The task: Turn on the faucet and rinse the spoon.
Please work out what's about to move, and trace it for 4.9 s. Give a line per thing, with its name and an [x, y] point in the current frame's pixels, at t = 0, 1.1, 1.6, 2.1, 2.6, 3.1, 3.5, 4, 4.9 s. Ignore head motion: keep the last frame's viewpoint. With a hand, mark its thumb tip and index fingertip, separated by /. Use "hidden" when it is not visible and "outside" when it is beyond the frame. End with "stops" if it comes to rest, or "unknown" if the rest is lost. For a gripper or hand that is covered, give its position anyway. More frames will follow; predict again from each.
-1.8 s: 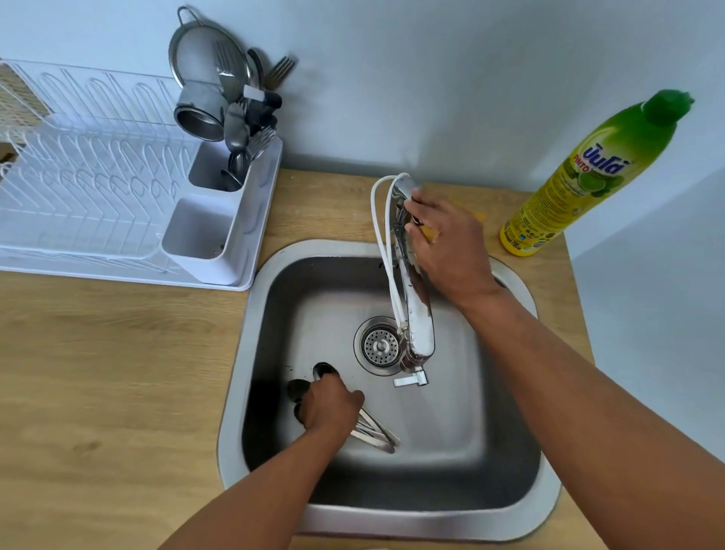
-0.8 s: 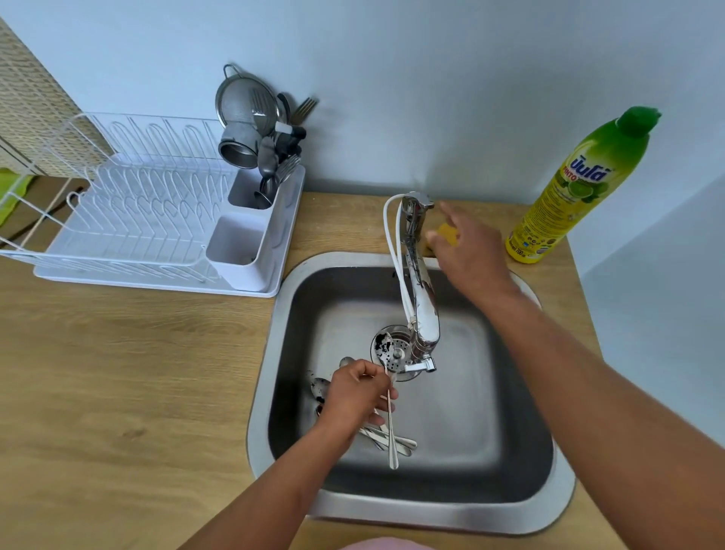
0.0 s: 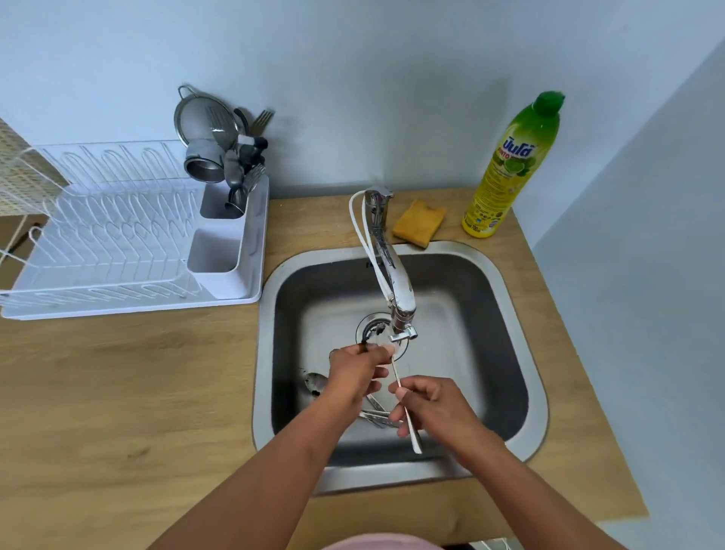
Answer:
small steel spoon: [399, 386] [406, 383] [401, 374] [393, 376] [398, 383] [403, 382] [399, 383] [415, 374] [403, 376]
left hand: [395, 347]/[389, 354] [402, 334]/[406, 338] [393, 342]/[404, 341] [391, 332]/[400, 326] [387, 334]/[400, 329] [385, 337]/[396, 339] [391, 339]/[398, 337] [395, 338]/[402, 328] [389, 344]/[390, 337]
right hand: [399, 391]/[391, 396] [395, 343]/[388, 347] [394, 347]/[385, 346] [391, 353]/[384, 354] [389, 344]/[383, 347] [395, 346]/[383, 355] [392, 355]/[390, 356] [397, 341]/[394, 344] [387, 348]/[384, 358]

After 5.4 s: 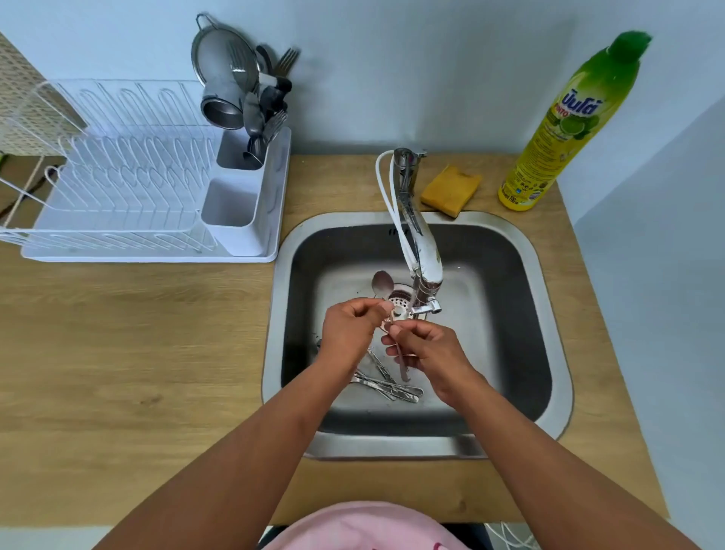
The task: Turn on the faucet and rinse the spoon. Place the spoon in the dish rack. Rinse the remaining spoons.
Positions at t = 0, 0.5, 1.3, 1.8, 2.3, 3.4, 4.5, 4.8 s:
small steel spoon: [392, 324] [346, 293] [195, 173] [266, 205] [371, 317] [473, 325] stops
steel tablespoon: hidden [363, 331] [397, 343] [423, 348] [423, 346] [414, 329] [464, 369] [462, 351]
left hand: [387, 305]/[391, 305] [344, 288]/[346, 288] [200, 151]/[204, 148] [261, 179]/[265, 181] [363, 299]/[366, 299] [396, 308]/[417, 320] [419, 314]/[431, 303] [392, 313]/[404, 313]
right hand: [392, 332]/[388, 331] [369, 349]/[372, 351] [398, 325]/[395, 337] [411, 321]/[408, 327] [406, 314]/[406, 324] [408, 320]/[406, 327] [434, 326]/[421, 336] [415, 323]/[412, 320]

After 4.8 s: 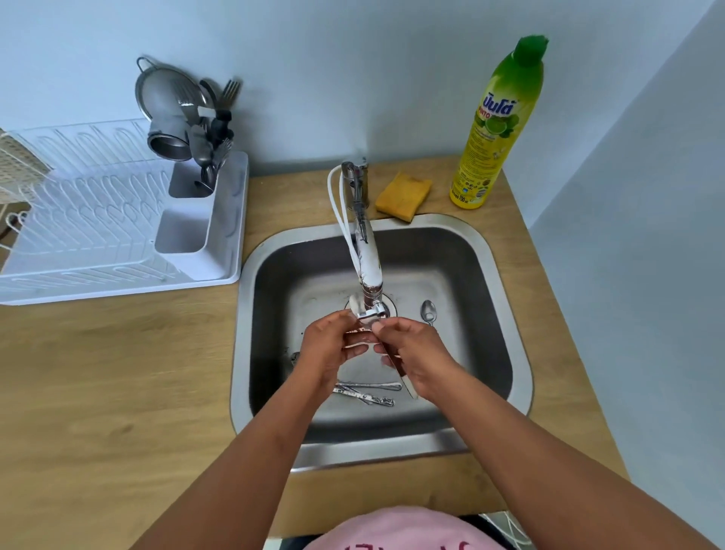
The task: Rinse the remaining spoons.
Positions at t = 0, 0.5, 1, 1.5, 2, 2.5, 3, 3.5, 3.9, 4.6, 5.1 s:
steel tablespoon: [385, 349] [377, 307] [416, 305] [424, 310] [393, 309] stops
steel tablespoon: [360, 396] [360, 396] [356, 394] [353, 392] [346, 395] [384, 376] [401, 363] [390, 351] [389, 354] [403, 358] [440, 342]
left hand: [352, 320]/[366, 319] [366, 331]/[370, 327] [350, 379]/[347, 397] [347, 389]/[347, 400] [337, 391]/[340, 396] [378, 357]/[383, 363] [359, 325]/[363, 338] [359, 317]/[367, 314] [359, 318]/[365, 315] [355, 335]/[356, 342] [329, 379]/[330, 388]
right hand: [372, 328]/[370, 325] [391, 334]/[384, 339] [432, 338]/[432, 329] [446, 341]/[440, 334] [395, 351]/[394, 344] [363, 332]/[365, 335] [368, 324]/[359, 331] [378, 331]/[371, 334] [375, 336]/[373, 338] [386, 342]/[389, 344] [450, 332]/[442, 324]

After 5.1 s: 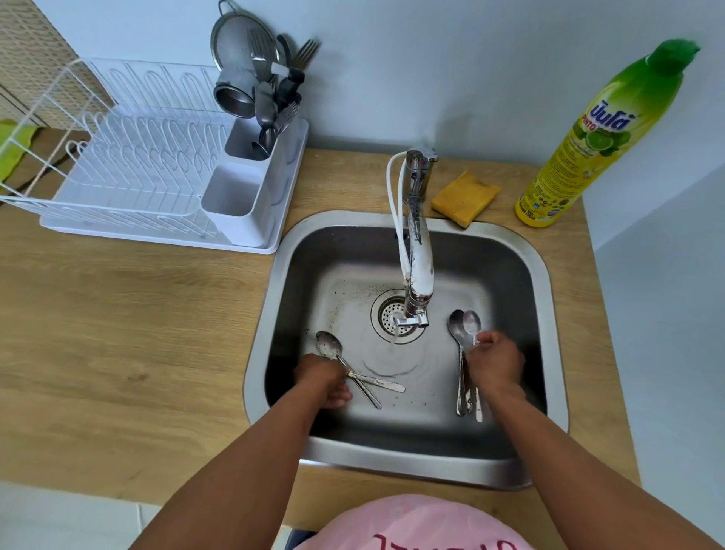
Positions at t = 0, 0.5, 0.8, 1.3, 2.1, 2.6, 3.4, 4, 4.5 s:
steel tablespoon: [357, 376] [364, 371] [418, 394] [439, 389] [433, 388] [437, 389] [437, 378] [443, 367] [468, 351]
left hand: [345, 371]/[344, 380] [357, 357]/[357, 363] [398, 347]/[397, 351] [409, 329]/[405, 336] [406, 319]/[408, 315] [400, 315]/[404, 313] [397, 316]/[403, 315] [378, 316]/[388, 330] [349, 374]/[344, 377]
right hand: [482, 352]/[475, 342] [453, 350]/[450, 342] [396, 357]/[389, 357] [413, 342]/[410, 366] [413, 338]/[403, 347] [424, 318]/[405, 330] [410, 329]/[405, 337] [417, 341]/[415, 351] [459, 338]/[457, 341]

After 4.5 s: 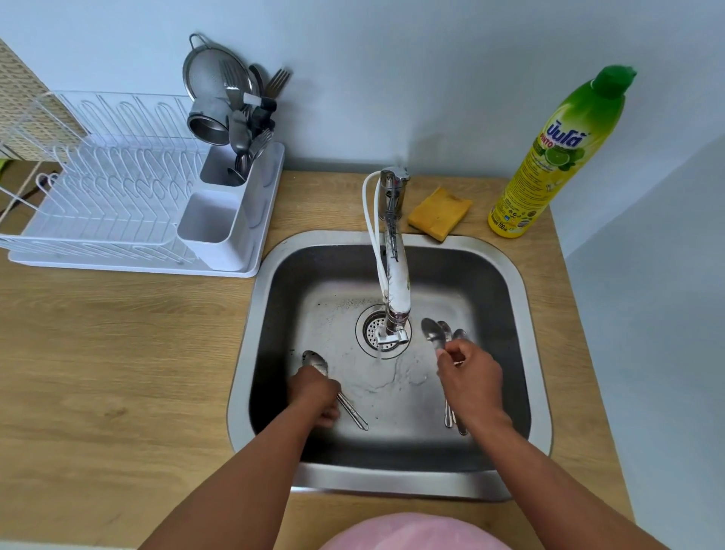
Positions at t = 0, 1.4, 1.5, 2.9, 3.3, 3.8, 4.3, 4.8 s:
steel tablespoon: [446, 338] [446, 338] [446, 338] [446, 338] [446, 338] [446, 338] [445, 364] [426, 365]
steel tablespoon: [446, 365] [464, 357] [464, 357] [464, 357] [464, 357] [464, 357] [445, 373] [426, 377]
steel spoon with patterned handle: [336, 391] [404, 391] [406, 394] [406, 368] [406, 372] [400, 386] [384, 376] [379, 378]
left hand: [336, 393]/[331, 397] [377, 344]/[383, 348] [378, 345]/[382, 346] [391, 350]/[396, 358] [391, 355]/[399, 361] [386, 358]/[395, 363] [375, 362]/[385, 367] [373, 361]/[380, 366]
right hand: [442, 350]/[440, 353] [386, 357]/[393, 337] [388, 362]/[389, 342] [398, 356]/[390, 343] [397, 366]/[387, 350] [443, 377]/[466, 368] [433, 378]/[438, 376] [407, 380]/[404, 381]

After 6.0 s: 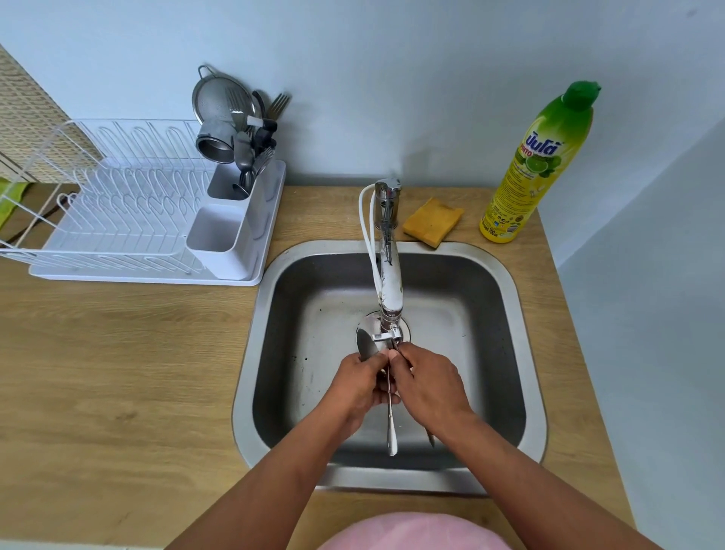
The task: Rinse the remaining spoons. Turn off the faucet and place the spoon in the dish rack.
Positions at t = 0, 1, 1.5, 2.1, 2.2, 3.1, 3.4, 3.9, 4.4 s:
bunch of steel spoons: [389, 383] [393, 380] [395, 372] [389, 365] [391, 367] [355, 365] [352, 357] [341, 352] [318, 330]
left hand: [389, 354]/[402, 363] [393, 331]/[401, 338] [398, 329]/[404, 332] [392, 344]/[396, 345] [387, 344]/[393, 350] [360, 343]/[367, 351] [358, 338]/[360, 352] [344, 332]/[345, 347] [323, 319]/[326, 331]
right hand: [395, 349]/[393, 363] [381, 377]/[375, 365] [386, 356]/[377, 375] [383, 346]/[370, 360] [385, 349]/[371, 359] [415, 332]/[410, 317] [386, 222]/[388, 191] [392, 225]/[398, 243] [336, 367]/[326, 336]

